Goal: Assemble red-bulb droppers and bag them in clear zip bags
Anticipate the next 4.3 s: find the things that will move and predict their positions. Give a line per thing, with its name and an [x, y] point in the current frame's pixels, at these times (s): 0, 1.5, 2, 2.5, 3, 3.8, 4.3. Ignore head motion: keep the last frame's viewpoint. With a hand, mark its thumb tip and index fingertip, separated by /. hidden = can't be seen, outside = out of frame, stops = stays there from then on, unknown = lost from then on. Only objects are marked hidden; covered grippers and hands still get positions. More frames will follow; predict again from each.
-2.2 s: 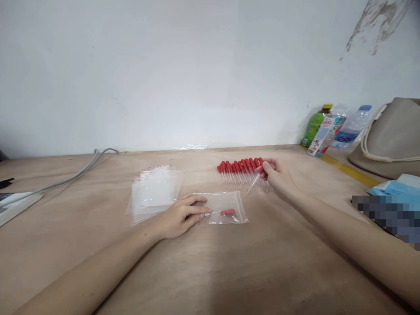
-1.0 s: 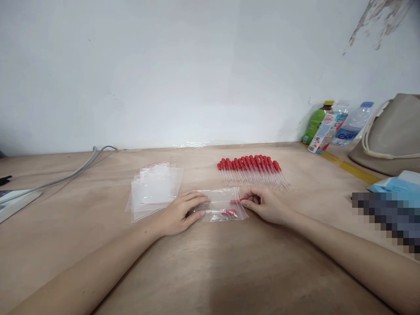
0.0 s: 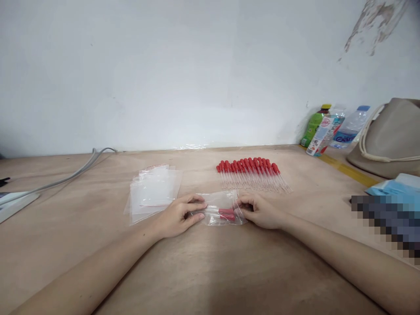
red-bulb dropper: hidden [252, 178] [235, 200] [224, 203] [218, 206] stops
red-bulb dropper: hidden hidden hidden hidden hidden [225, 172] [251, 178]
right hand: [236, 211]/[231, 214] [259, 160]/[262, 162] [246, 198]/[248, 196] [239, 203]/[239, 203] [240, 191]/[237, 191] [223, 159]/[224, 162] [257, 158]/[260, 161]

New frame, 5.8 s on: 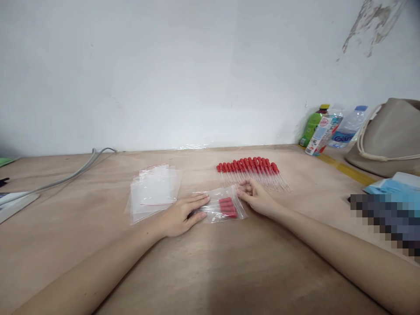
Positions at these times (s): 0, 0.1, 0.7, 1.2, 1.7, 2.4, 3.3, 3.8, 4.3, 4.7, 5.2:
clear zip bag: [220, 204] [220, 204] [220, 205] [221, 206] [220, 205] [218, 205] [218, 204] [219, 205] [212, 209] [210, 202] [193, 177]
red-bulb dropper: hidden hidden [238, 169] [253, 171] [244, 186] [224, 199] [221, 197] [216, 198] hidden hidden hidden
right hand: [237, 192]/[238, 187] [239, 189]/[240, 183] [234, 161]/[234, 163] [254, 153]/[256, 153] [254, 177]/[259, 177] [234, 196]/[235, 196] [234, 194]/[227, 194] [236, 195]/[231, 198] [237, 214]/[227, 209] [237, 218]/[226, 210] [238, 212]/[231, 208]

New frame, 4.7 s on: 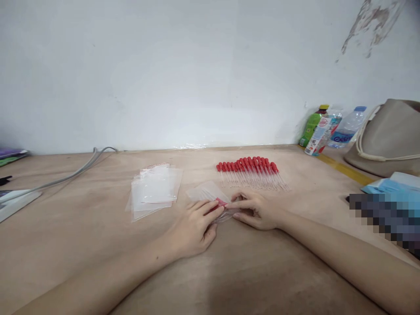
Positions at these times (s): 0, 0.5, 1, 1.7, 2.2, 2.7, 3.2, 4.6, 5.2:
clear zip bag: [209, 199] [193, 176] stops
clear zip bag: hidden [155, 189] [156, 189] [196, 206] [214, 217] [211, 222] [207, 212] hidden [216, 211]
red-bulb dropper: hidden hidden hidden hidden hidden hidden hidden [222, 172] [252, 185]
left hand: [214, 226]/[226, 209] [186, 187]/[196, 183] [171, 179]/[167, 173] [199, 198]/[195, 207] [209, 228]/[219, 214] [210, 235]/[225, 218] unknown
right hand: [237, 216]/[225, 208] [237, 210]/[230, 206] [237, 209]/[230, 206] [237, 209]/[230, 206] [236, 206]/[229, 202] [237, 217]/[236, 217] [239, 249]/[220, 227] [218, 168]/[222, 170] [245, 182]/[255, 164]

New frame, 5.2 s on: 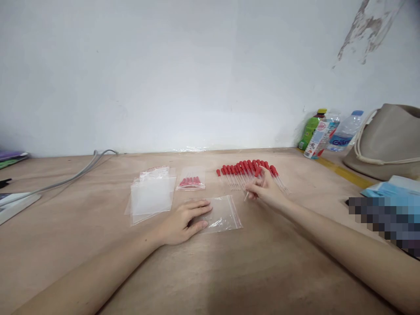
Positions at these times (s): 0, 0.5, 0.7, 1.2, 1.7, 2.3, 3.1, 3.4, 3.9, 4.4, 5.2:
clear zip bag: [217, 214] [216, 214] [216, 215] [218, 214] [219, 214] [221, 212] [223, 213] [223, 212] [223, 210] [222, 207] [222, 206]
red-bulb dropper: [253, 188] [248, 191] [244, 194] [226, 213] [221, 220] [222, 214] stops
red-bulb dropper: [221, 179] [221, 179] [221, 179] [221, 179] [221, 179] [221, 179] [222, 177] [217, 174] [258, 189] [236, 199] [221, 209]
right hand: [245, 186]/[255, 167] [247, 183]/[255, 181] [246, 186]/[251, 187] [239, 217]/[235, 215] [235, 221]/[233, 222] [237, 208]/[244, 217] [217, 177]/[223, 176] [215, 171]/[219, 175] [255, 182]/[266, 171] [247, 195]/[250, 194] [240, 196]/[237, 198]

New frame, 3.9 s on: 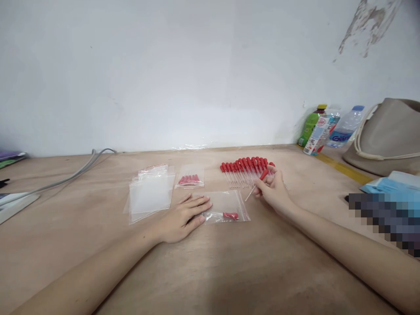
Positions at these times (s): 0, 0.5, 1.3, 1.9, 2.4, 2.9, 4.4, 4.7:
red-bulb dropper: [257, 186] [234, 197] [219, 207] stops
red-bulb dropper: hidden hidden hidden [227, 170] [247, 170] [234, 194] [219, 203] [219, 203]
red-bulb dropper: hidden hidden hidden hidden [220, 178] [220, 178] [245, 159] [256, 182]
right hand: [253, 179]/[265, 168] [245, 192]/[249, 191] [239, 193]/[236, 195] [222, 165]/[224, 164] [249, 151]/[249, 151] [245, 188]/[248, 188] [243, 154]/[240, 157] [255, 177]/[262, 175]

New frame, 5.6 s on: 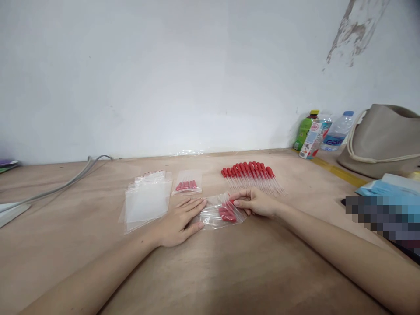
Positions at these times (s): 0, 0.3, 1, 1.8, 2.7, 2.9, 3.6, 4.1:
red-bulb dropper: [225, 203] [216, 206] [216, 206] [216, 206] hidden hidden hidden hidden
red-bulb dropper: hidden hidden [229, 177] [250, 184] [228, 204] [223, 207] [218, 205] [216, 205]
red-bulb dropper: [226, 179] [226, 179] [226, 177] [212, 188] stops
right hand: [232, 205]/[228, 202] [230, 202]/[232, 205] [224, 176]/[228, 174] [249, 179]/[257, 169] [236, 204]/[238, 200] [233, 208]/[232, 205] [231, 202]/[231, 204] [231, 201]/[238, 204]

